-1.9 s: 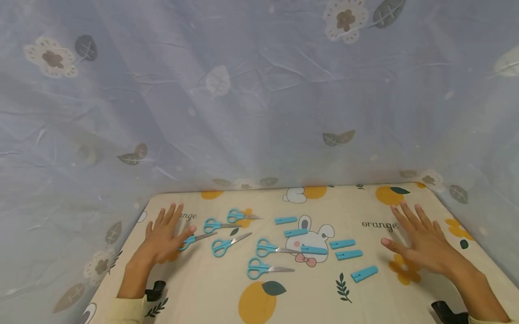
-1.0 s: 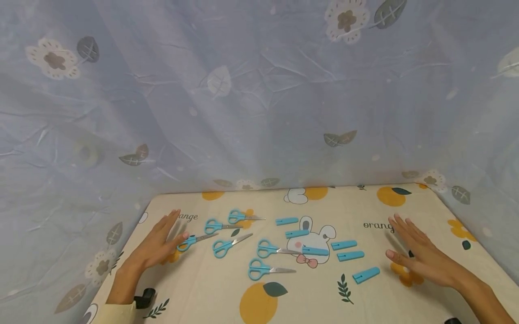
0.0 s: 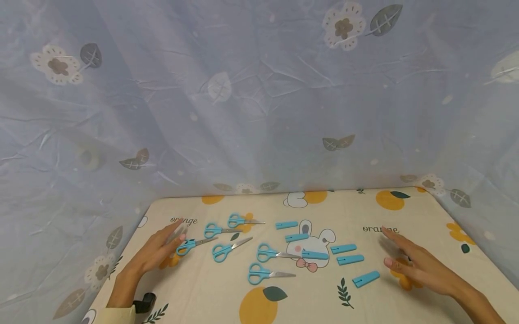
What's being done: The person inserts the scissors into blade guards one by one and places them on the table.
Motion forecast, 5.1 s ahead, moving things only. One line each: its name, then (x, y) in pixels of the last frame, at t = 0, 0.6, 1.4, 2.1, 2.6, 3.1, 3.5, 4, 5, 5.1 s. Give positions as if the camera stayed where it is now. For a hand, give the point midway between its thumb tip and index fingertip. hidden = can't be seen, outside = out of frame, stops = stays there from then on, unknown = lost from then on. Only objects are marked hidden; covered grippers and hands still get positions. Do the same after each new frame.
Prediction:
blue blade guard: (367, 279) (367, 279) (367, 279) (366, 279) (366, 279) (367, 277) (368, 273) (368, 271) (368, 260) (367, 259)
left hand: (183, 225) (186, 229) (187, 232) (193, 243) (194, 247) (195, 247) (194, 246) (190, 243) (193, 230) (194, 229)
right hand: (381, 242) (369, 257) (363, 274) (363, 276) (364, 278) (366, 276) (368, 274) (368, 270) (369, 257) (369, 256)

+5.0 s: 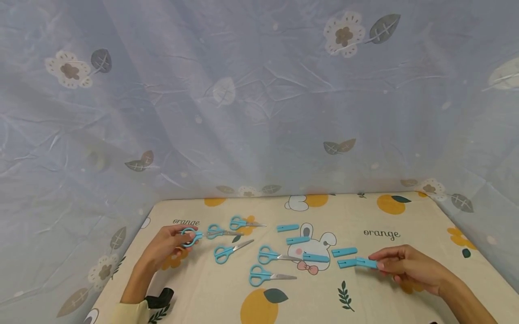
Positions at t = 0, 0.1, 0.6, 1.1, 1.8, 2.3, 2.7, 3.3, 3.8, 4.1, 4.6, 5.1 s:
blue-handled scissors: (201, 235) (202, 234) (209, 233) (215, 231) (221, 231) (220, 232) (220, 231) (225, 231) (232, 229) (237, 226) (248, 227) (255, 227)
blue blade guard: (368, 263) (367, 262) (365, 257) (361, 251) (357, 248) (357, 248) (357, 248) (352, 246) (349, 244) (346, 243) (341, 242) (336, 241)
left hand: (195, 231) (196, 230) (203, 228) (208, 226) (214, 225) (214, 225) (215, 225) (219, 225) (227, 222) (231, 222) (241, 223) (248, 224)
right hand: (370, 260) (369, 259) (367, 253) (363, 248) (359, 246) (361, 246) (360, 245) (356, 242) (352, 240) (349, 239) (343, 238) (339, 237)

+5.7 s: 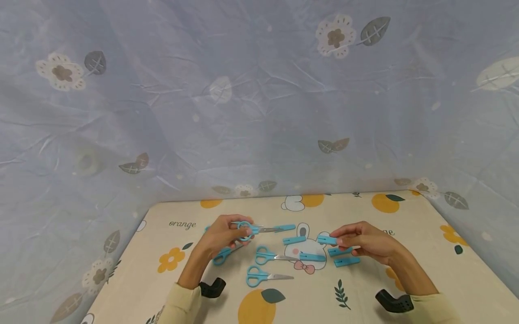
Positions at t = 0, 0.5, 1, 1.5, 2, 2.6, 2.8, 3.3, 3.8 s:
blue-handled scissors: (259, 229) (265, 229) (271, 230) (276, 231) (279, 231) (279, 232) (280, 231) (283, 235) (284, 235)
blue blade guard: (328, 240) (325, 239) (319, 238) (317, 236) (315, 234) (315, 235) (314, 235) (312, 237) (310, 238)
left hand: (252, 226) (257, 226) (263, 225) (268, 225) (271, 227) (271, 227) (272, 227) (275, 230) (277, 231)
right hand: (332, 237) (328, 237) (323, 236) (321, 233) (319, 233) (319, 233) (318, 233) (316, 235) (314, 236)

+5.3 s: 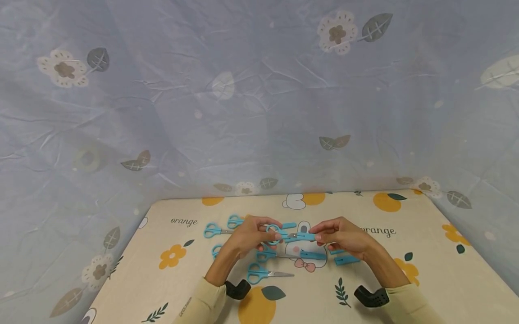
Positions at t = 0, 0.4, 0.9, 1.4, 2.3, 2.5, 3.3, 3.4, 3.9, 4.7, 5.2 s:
left hand: (280, 232) (282, 229) (282, 228) (285, 230) (286, 231) (286, 231) (290, 233) stops

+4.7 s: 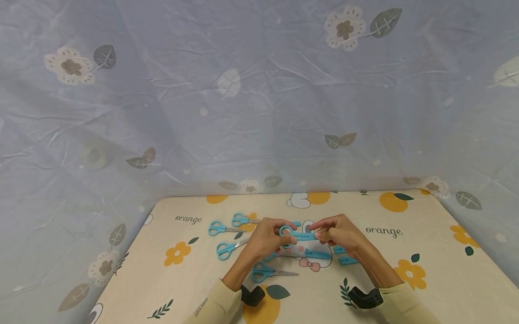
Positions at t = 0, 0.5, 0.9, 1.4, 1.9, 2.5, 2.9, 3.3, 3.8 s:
blue-handled scissors: (298, 236) (297, 235) (297, 231) (297, 224) (295, 218) (294, 211) (293, 206) stops
blue blade guard: (307, 237) (306, 235) (305, 232) (304, 225) (303, 219) (302, 211) (300, 207) (300, 204) (300, 203)
left hand: (296, 235) (296, 233) (296, 229) (295, 223) (289, 214) (282, 206) (280, 202) stops
right hand: (311, 230) (311, 230) (311, 226) (309, 220) (309, 215) (310, 210) (308, 205) stops

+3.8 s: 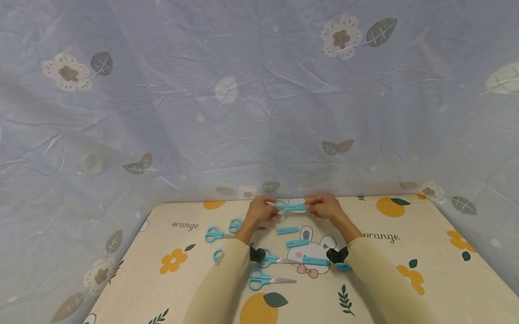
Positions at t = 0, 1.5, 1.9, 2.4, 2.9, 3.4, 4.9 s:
left hand: (278, 205) (276, 210) (273, 211) (271, 212) (268, 215) (266, 221) (258, 251)
right hand: (306, 206) (307, 210) (309, 211) (313, 215) (324, 224) (328, 233) (348, 258)

